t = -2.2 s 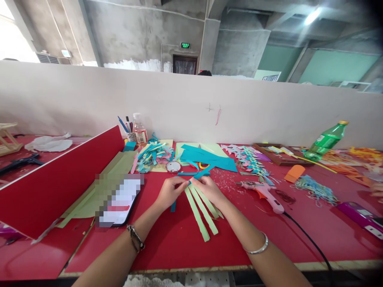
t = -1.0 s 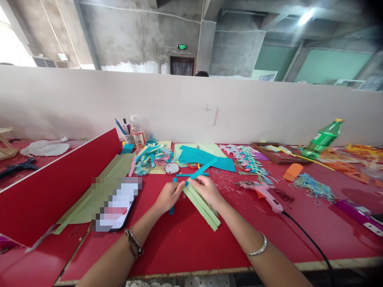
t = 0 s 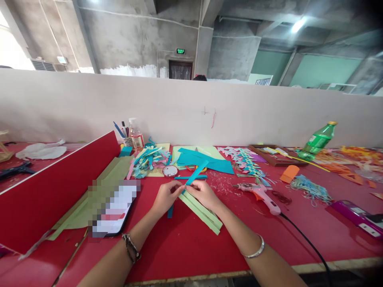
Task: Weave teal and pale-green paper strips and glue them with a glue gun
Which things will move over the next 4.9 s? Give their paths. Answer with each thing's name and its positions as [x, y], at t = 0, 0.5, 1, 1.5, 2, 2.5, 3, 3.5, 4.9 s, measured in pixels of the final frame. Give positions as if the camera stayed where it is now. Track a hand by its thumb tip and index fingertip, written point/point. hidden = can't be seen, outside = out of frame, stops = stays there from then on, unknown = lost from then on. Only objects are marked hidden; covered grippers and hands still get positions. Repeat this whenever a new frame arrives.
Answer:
woven piece of pale-green and teal paper strips: [196, 205] [194, 203] [191, 194] [195, 204] [193, 215] [194, 218] stops
left hand: [184, 186]/[184, 191] [182, 184]/[179, 191] [179, 181]/[175, 187] [181, 192]/[179, 199] [180, 208]/[178, 213] [179, 232]/[186, 223] [134, 209]/[138, 195] [133, 193]/[134, 181] [176, 250]/[185, 225]
right hand: [186, 187]/[189, 193] [186, 187]/[189, 194] [195, 190]/[204, 197] [208, 200]/[206, 186] [191, 224]/[186, 209] [192, 225]/[187, 217] [191, 225]/[187, 219] [191, 224]/[187, 219] [193, 229]/[188, 217]

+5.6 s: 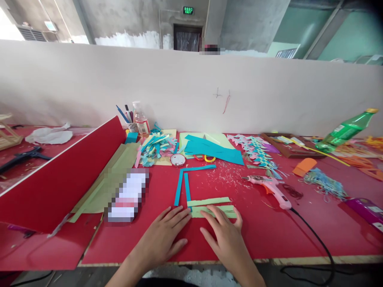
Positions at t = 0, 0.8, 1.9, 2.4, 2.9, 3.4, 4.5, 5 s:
left hand: [185, 239]/[194, 216] [175, 231]/[192, 216] [174, 232]/[193, 217] [187, 227]/[195, 206] [188, 228]/[195, 208] [187, 228]/[196, 206] [189, 251]/[191, 213] [192, 258]/[194, 214]
right hand: [204, 225]/[200, 214] [184, 228]/[187, 202] [198, 213]/[196, 200] [199, 214]/[196, 200] [198, 214]/[196, 200] [199, 216]/[196, 200] [199, 216]/[196, 199] [199, 219]/[197, 197]

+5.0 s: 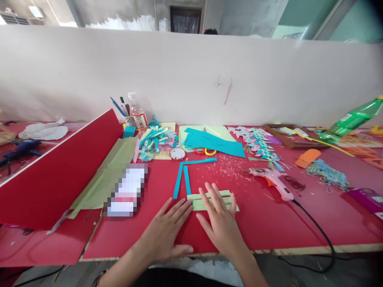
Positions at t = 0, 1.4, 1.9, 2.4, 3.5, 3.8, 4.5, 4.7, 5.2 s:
left hand: [193, 251]/[195, 208] [142, 188]/[148, 170] [154, 193]/[162, 179] [189, 236]/[195, 209] [188, 257]/[194, 214] unknown
right hand: [200, 213]/[197, 191] [205, 223]/[201, 201] [207, 222]/[204, 200] [219, 213]/[216, 198] [201, 218]/[196, 203] [200, 216]/[195, 207] [219, 211]/[215, 202] [229, 209]/[226, 199] [225, 205]/[229, 191]

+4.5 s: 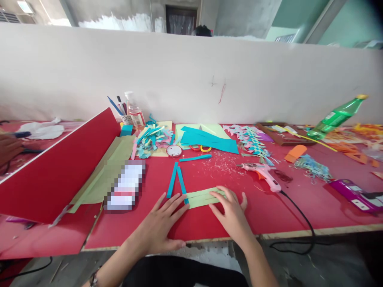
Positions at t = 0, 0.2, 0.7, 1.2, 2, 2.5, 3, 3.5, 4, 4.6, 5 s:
left hand: [185, 245]/[191, 206] [185, 244]/[190, 207] [189, 207]/[188, 208] [187, 206]/[186, 208] [194, 207]/[189, 207] [185, 204]/[188, 206] [186, 204]/[187, 207] [185, 203]/[187, 207] [191, 207]/[188, 207] [188, 201]/[189, 204] [187, 201]/[189, 204]
right hand: [213, 203]/[210, 195] [223, 200]/[220, 192] [219, 196]/[222, 185] [224, 194]/[228, 181] [213, 200]/[211, 186] [210, 205]/[210, 194] [211, 202]/[209, 198] [209, 207]/[207, 203] [208, 201]/[202, 199] [212, 193]/[214, 178] [220, 191]/[217, 185]

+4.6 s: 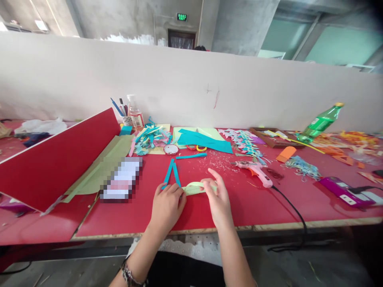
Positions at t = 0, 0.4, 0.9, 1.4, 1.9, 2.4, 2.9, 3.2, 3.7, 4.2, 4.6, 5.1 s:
right hand: [205, 182]/[208, 170] [213, 180]/[210, 177] [198, 191]/[189, 186] [198, 192]/[192, 189] [194, 193]/[193, 187] [215, 186]/[218, 176] [210, 191]/[213, 177] [216, 192]/[213, 183] [213, 189]/[215, 195] [209, 180]/[212, 187] [203, 178]/[204, 189] [207, 190]/[210, 181]

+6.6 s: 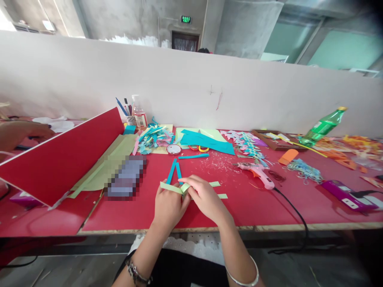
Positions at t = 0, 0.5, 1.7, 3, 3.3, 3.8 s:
teal paper strip: [194, 157] [194, 157] [194, 157] [190, 157] [191, 158] [207, 155]
right hand: [191, 186]/[178, 178] [208, 186]/[206, 183] [182, 182]/[188, 188] [204, 156]/[200, 156] [204, 159]/[200, 157] [206, 155]/[203, 156]

